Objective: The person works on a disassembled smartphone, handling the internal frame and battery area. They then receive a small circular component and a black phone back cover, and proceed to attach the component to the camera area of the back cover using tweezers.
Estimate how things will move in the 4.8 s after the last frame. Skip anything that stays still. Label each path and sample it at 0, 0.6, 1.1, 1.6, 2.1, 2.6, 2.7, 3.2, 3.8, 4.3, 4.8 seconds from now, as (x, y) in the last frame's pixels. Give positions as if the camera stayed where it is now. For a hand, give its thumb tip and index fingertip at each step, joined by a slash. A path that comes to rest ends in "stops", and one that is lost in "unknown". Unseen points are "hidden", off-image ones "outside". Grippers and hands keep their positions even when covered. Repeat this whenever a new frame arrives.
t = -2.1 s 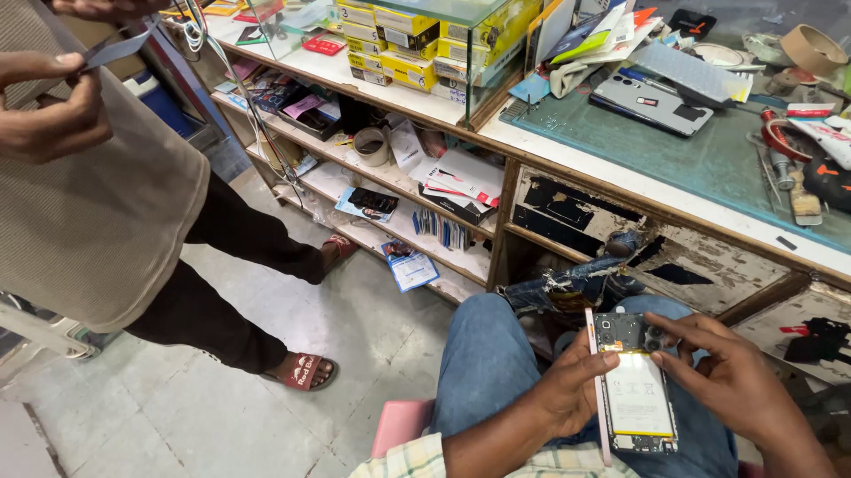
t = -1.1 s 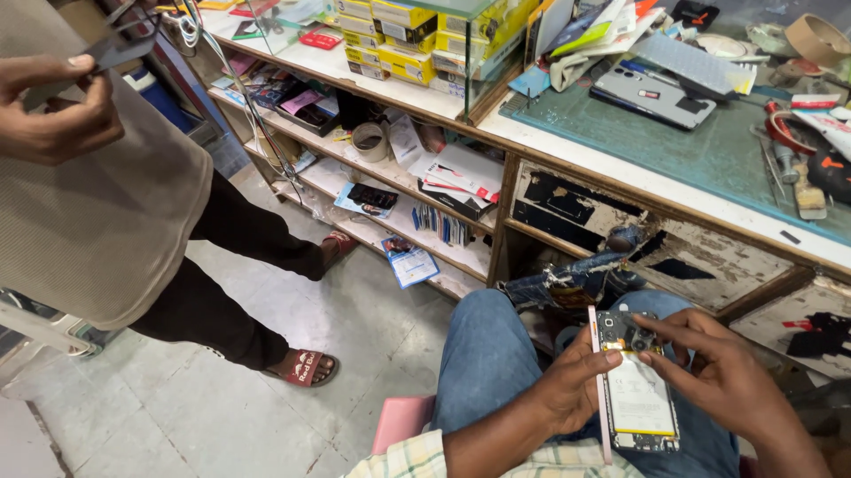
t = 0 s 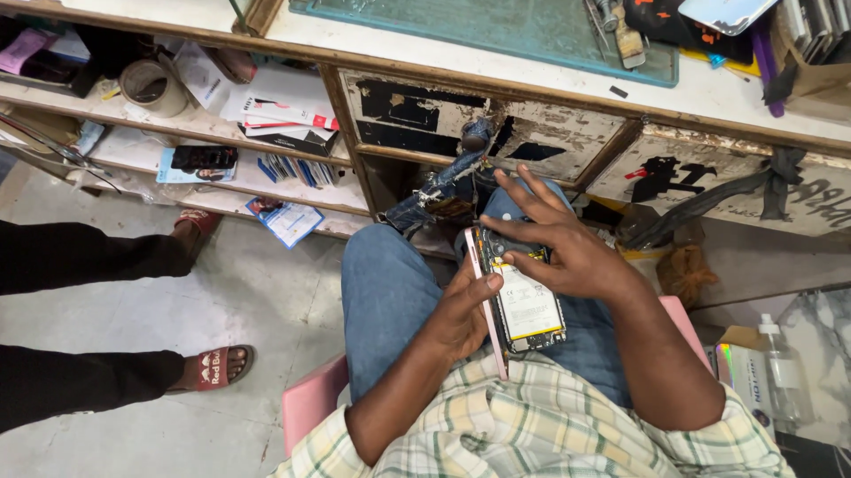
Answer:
right hand: (511, 260)/(483, 223) (504, 256)/(494, 231) (503, 258)/(496, 229) (504, 262)/(497, 232) (503, 260)/(500, 233) (520, 266)/(527, 254) (525, 254)/(526, 235) (527, 249)/(529, 233) (516, 258)/(506, 221) (507, 271)/(504, 234) (507, 270)/(500, 236)

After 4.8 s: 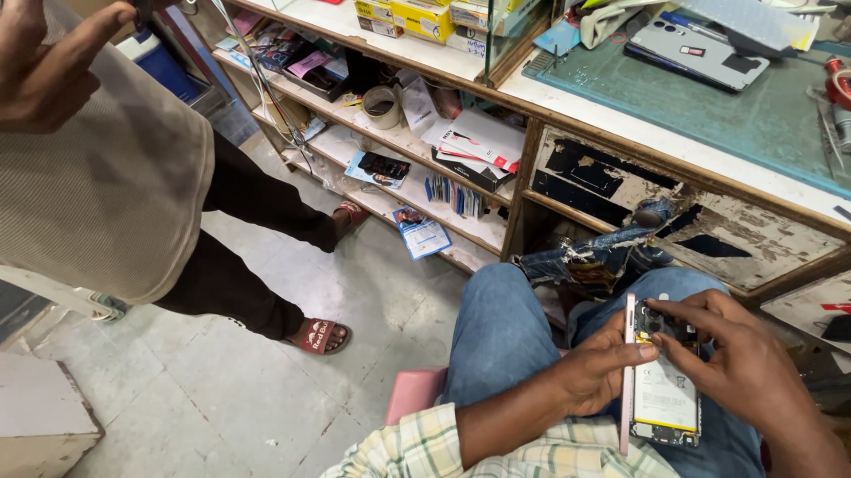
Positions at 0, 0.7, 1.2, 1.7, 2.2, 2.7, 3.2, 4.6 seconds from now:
small black camera lens cover: (654, 321) (652, 322) (649, 322) (656, 314) (671, 316) (667, 316) stops

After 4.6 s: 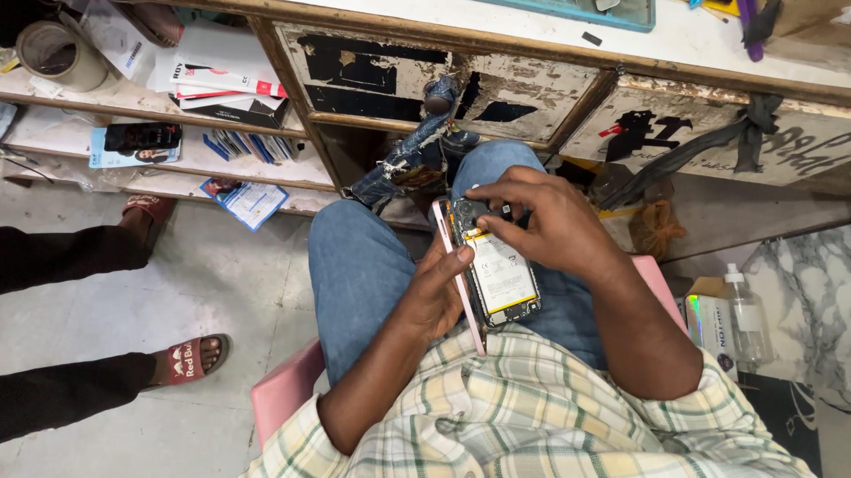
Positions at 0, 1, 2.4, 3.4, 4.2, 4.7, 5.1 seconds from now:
disassembled smartphone with pink frame: (495, 264) (474, 248) (424, 14) outside stops
left hand: (465, 250)/(474, 211) (458, 229)/(455, 201) (404, 20)/outside (271, 132)/(297, 102) outside outside outside
right hand: (481, 228)/(471, 196) (484, 186)/(473, 166) (453, 106)/outside outside (506, 120)/(503, 67) (542, 163)/(535, 132) (536, 172)/(529, 141)

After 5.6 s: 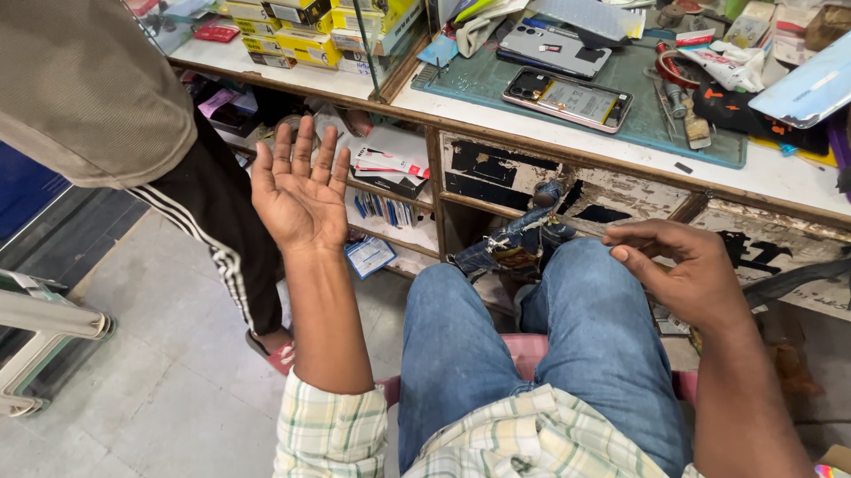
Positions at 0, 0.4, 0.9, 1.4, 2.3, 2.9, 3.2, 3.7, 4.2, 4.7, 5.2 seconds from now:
small black camera lens cover: hidden hidden hidden (546, 231) (556, 245) (557, 252) (572, 255) (575, 262) stops
gray-green camera bezel plate: hidden hidden hidden hidden (543, 242) (515, 235) (518, 247) (539, 269) (529, 267) stops
metal tweezers: (589, 228) (588, 229) (585, 224) (572, 203) hidden hidden hidden hidden hidden hidden hidden
left hand: (258, 148)/(288, 126) (276, 141)/(301, 122) (357, 145)/(403, 109) (400, 181)/(452, 142) (527, 236)/(539, 224) (505, 233)/(516, 226) (512, 241)/(518, 231) (554, 273)/(552, 258) (549, 272)/(543, 254) stops
right hand: (617, 254)/(613, 232) (613, 256)/(609, 235) (623, 218)/(600, 197) (582, 234)/(568, 213) (555, 255)/(560, 229) (573, 258)/(571, 239) (587, 265)/(585, 253) (591, 268)/(586, 262) (587, 259)/(580, 247) stops

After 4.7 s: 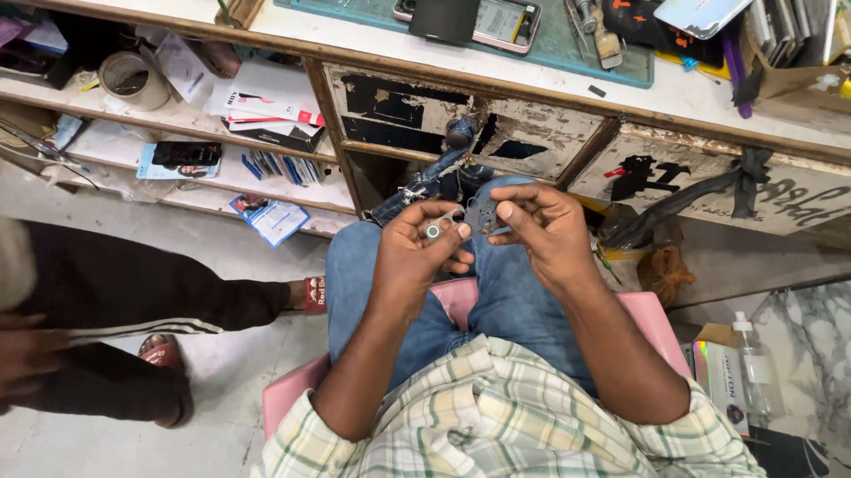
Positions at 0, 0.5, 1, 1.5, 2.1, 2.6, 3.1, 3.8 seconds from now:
small black camera lens cover: (483, 215) (489, 216) (516, 210) (475, 222) (481, 213) hidden hidden (459, 202)
gray-green camera bezel plate: (443, 226) (445, 225) (457, 220) (462, 223) (470, 222) hidden hidden (455, 207)
left hand: (464, 228)/(459, 209) (465, 228)/(460, 211) (440, 219)/(456, 198) (450, 221)/(468, 195) (460, 224)/(465, 210) (426, 209)/(426, 201) (365, 186)/(367, 173) (433, 204)/(441, 196)
right hand: (505, 208)/(497, 195) (504, 208)/(500, 192) (523, 195)/(514, 187) (489, 221)/(491, 213) (496, 215)/(500, 210) (619, 154)/(526, 142) (574, 167)/(487, 148) (482, 215)/(470, 189)

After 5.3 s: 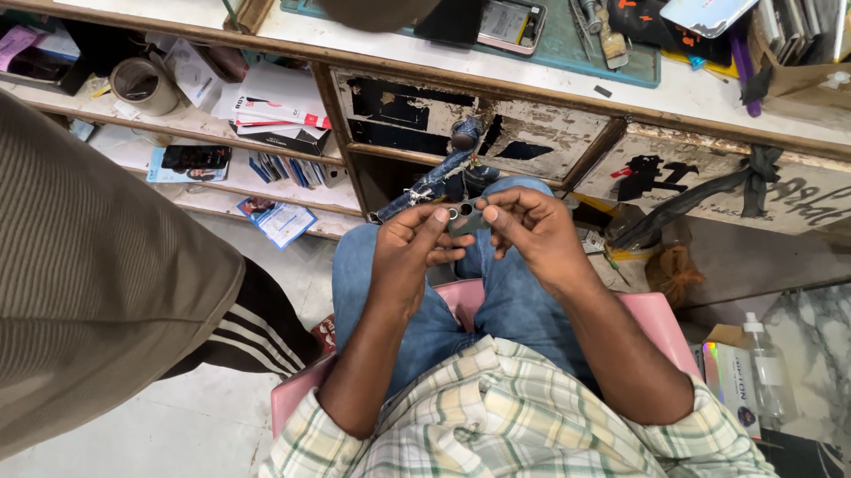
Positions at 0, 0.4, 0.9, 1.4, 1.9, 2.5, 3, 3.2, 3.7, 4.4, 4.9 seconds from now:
left hand: (441, 212)/(456, 208) (442, 212)/(453, 209) (446, 214)/(455, 200) (443, 229)/(454, 216) (453, 251)/(463, 249) (463, 239)/(466, 230) stops
right hand: (490, 211)/(482, 207) (490, 222)/(485, 208) (490, 229)/(490, 218) (485, 241)/(482, 223) (478, 238)/(471, 217) (472, 236)/(472, 220) (463, 237)/(468, 222) (463, 234)/(467, 220) (476, 237)/(473, 219) (471, 237)/(472, 218) (469, 233)/(471, 218)

